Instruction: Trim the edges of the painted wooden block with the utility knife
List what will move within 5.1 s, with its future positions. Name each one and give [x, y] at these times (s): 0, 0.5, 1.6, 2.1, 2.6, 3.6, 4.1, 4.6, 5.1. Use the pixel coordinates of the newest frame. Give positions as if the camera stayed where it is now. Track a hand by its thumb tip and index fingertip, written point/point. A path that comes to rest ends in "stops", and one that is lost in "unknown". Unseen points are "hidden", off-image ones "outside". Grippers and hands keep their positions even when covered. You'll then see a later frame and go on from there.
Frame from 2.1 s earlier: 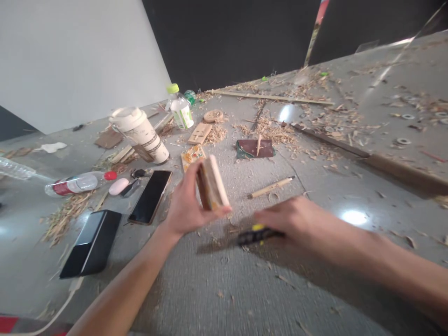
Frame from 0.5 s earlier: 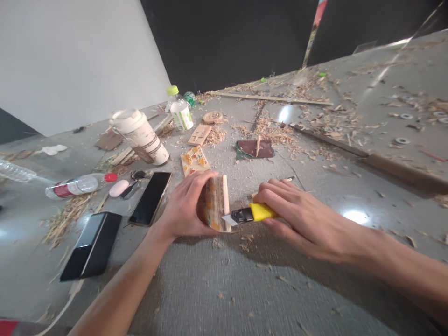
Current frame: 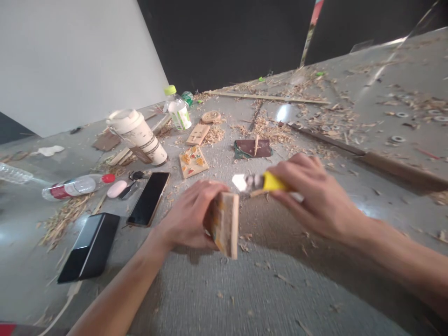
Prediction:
painted wooden block: [223, 223] [207, 195] [217, 203] [218, 200] [246, 240] [216, 197] [232, 221] [220, 201] [218, 195]
yellow and black utility knife: [267, 182] [255, 209] [257, 213] [269, 187] [280, 160] [254, 206] [289, 150] [263, 208] [271, 190]
left hand: [235, 251]/[234, 191] [224, 222]/[207, 169] [231, 230]/[220, 176] [229, 224]/[219, 176] [245, 253]/[247, 200] [232, 222]/[217, 173] [237, 242]/[236, 189] [236, 229]/[221, 176] [234, 223]/[219, 174]
right hand: [273, 188]/[269, 184] [261, 217]/[251, 208] [266, 218]/[250, 204] [275, 193]/[263, 181] [284, 170]/[278, 166] [265, 207]/[261, 206] [289, 164]/[296, 166] [273, 194]/[270, 204] [280, 187]/[279, 190]

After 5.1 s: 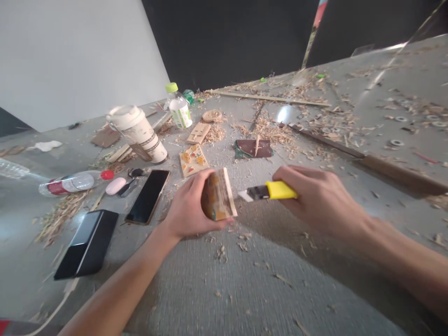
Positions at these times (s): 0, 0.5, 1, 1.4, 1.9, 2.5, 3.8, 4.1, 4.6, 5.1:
painted wooden block: [218, 194] [224, 204] [216, 194] [220, 199] [232, 212] [251, 233] [215, 190] [220, 199] [223, 200] [229, 208]
yellow and black utility knife: [272, 190] [269, 208] [268, 199] [264, 209] [279, 177] [276, 176] [264, 193] [259, 197] [264, 194] [266, 201]
left hand: [234, 222]/[220, 173] [240, 235]/[225, 176] [233, 221]/[216, 172] [236, 226]/[219, 173] [243, 241]/[232, 182] [257, 262]/[250, 195] [228, 211]/[212, 167] [234, 226]/[221, 174] [236, 228]/[224, 177] [246, 245]/[231, 183]
right hand: [281, 188]/[280, 190] [274, 192]/[277, 201] [275, 191]/[277, 197] [267, 199]/[271, 206] [285, 179]/[283, 181] [283, 176]/[283, 181] [267, 199]/[275, 200] [260, 209]/[274, 204] [261, 203]/[275, 197] [264, 202]/[282, 200]

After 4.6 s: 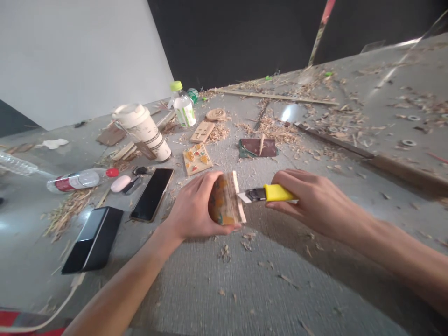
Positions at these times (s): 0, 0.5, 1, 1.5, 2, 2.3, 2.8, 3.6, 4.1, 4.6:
painted wooden block: [227, 199] [233, 207] [223, 194] [236, 214] [226, 200] [236, 210] [229, 204] [234, 209] [235, 212] [222, 193]
yellow and black utility knife: [269, 193] [270, 200] [262, 203] [287, 170] [265, 205] [274, 192] [260, 193] [275, 213] [281, 181] [271, 206]
left hand: [240, 227]/[228, 176] [250, 244]/[236, 182] [237, 219]/[222, 172] [247, 244]/[240, 189] [243, 229]/[228, 177] [251, 242]/[237, 183] [239, 231]/[233, 182] [249, 240]/[236, 182] [246, 240]/[236, 182] [236, 218]/[219, 169]
right hand: [265, 202]/[280, 196] [270, 201]/[287, 200] [264, 212]/[281, 207] [285, 180]/[301, 181] [278, 208]/[286, 209] [283, 193]/[291, 196] [267, 197]/[271, 199] [273, 200]/[279, 207] [298, 182]/[293, 185] [282, 198]/[280, 203]

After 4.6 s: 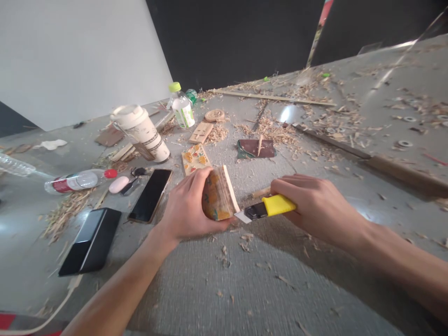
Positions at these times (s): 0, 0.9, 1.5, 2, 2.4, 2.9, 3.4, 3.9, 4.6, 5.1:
painted wooden block: [220, 194] [232, 209] [220, 193] [220, 193] [220, 193] [227, 205] [235, 225] [223, 203] [226, 202] [240, 222]
yellow and black utility knife: [269, 207] [281, 179] [264, 209] [265, 209] [265, 209] [268, 210] [277, 186] [266, 209] [278, 187] [278, 177]
left hand: [234, 219]/[217, 170] [245, 240]/[236, 184] [230, 217]/[217, 170] [232, 219]/[217, 169] [231, 217]/[217, 169] [239, 230]/[228, 179] [238, 250]/[238, 190] [235, 226]/[223, 176] [237, 228]/[226, 177] [247, 247]/[239, 189]
right hand: [280, 199]/[278, 204] [292, 181]/[293, 183] [276, 204]/[275, 208] [277, 204]/[274, 207] [275, 203]/[274, 207] [277, 202]/[277, 207] [296, 180]/[293, 186] [279, 200]/[278, 206] [291, 185]/[289, 188] [293, 180]/[291, 184]

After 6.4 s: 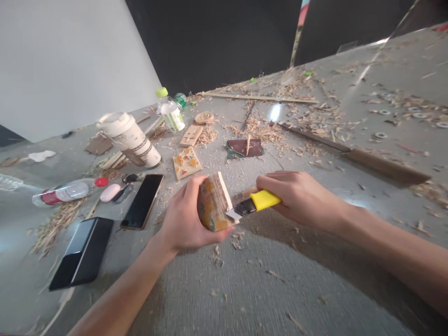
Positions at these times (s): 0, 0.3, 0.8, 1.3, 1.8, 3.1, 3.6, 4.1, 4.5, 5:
painted wooden block: [216, 202] [218, 201] [219, 202] [215, 200] [210, 197] [216, 205] [213, 205] [225, 220] [215, 205] [228, 222]
yellow and black utility knife: [255, 203] [257, 193] [260, 186] [254, 197] [258, 186] [255, 198] [259, 195] [263, 177] [259, 204] [269, 170]
left hand: [231, 225]/[211, 179] [231, 224]/[214, 178] [229, 226]/[217, 182] [226, 222]/[212, 181] [222, 220]/[210, 182] [225, 226]/[213, 183] [224, 230]/[214, 184] [231, 247]/[223, 190] [225, 229]/[213, 184] [235, 251]/[225, 193]
right hand: [269, 195]/[268, 199] [272, 186]/[269, 190] [276, 182]/[276, 185] [269, 193]/[267, 197] [273, 184]/[273, 187] [267, 192]/[266, 197] [274, 189]/[272, 193] [282, 180]/[279, 183] [271, 196]/[267, 200] [285, 178]/[282, 179]

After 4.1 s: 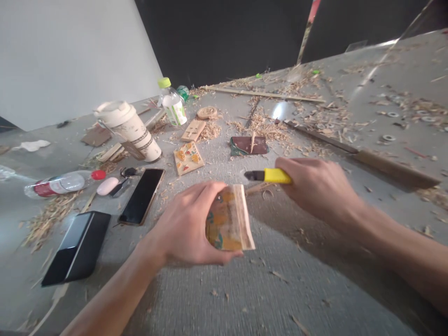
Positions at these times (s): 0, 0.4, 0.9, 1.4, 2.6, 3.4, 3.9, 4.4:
painted wooden block: [230, 218] [219, 202] [233, 221] [220, 202] [225, 206] [220, 201] [221, 203] [225, 207]
yellow and black utility knife: [268, 175] [264, 203] [275, 168] [264, 201] [265, 199] [263, 191] stops
left hand: [235, 246]/[229, 188] [229, 227]/[218, 181] [239, 251]/[231, 191] [230, 229]/[219, 182] [235, 233]/[223, 183] [230, 224]/[219, 181] [233, 227]/[221, 182] [235, 233]/[224, 185]
right hand: [288, 179]/[285, 182] [276, 195]/[273, 199] [291, 177]/[288, 178] [275, 196]/[269, 198] [274, 187]/[273, 192] [281, 188]/[277, 190] [282, 188]/[278, 191] [279, 187]/[271, 187]

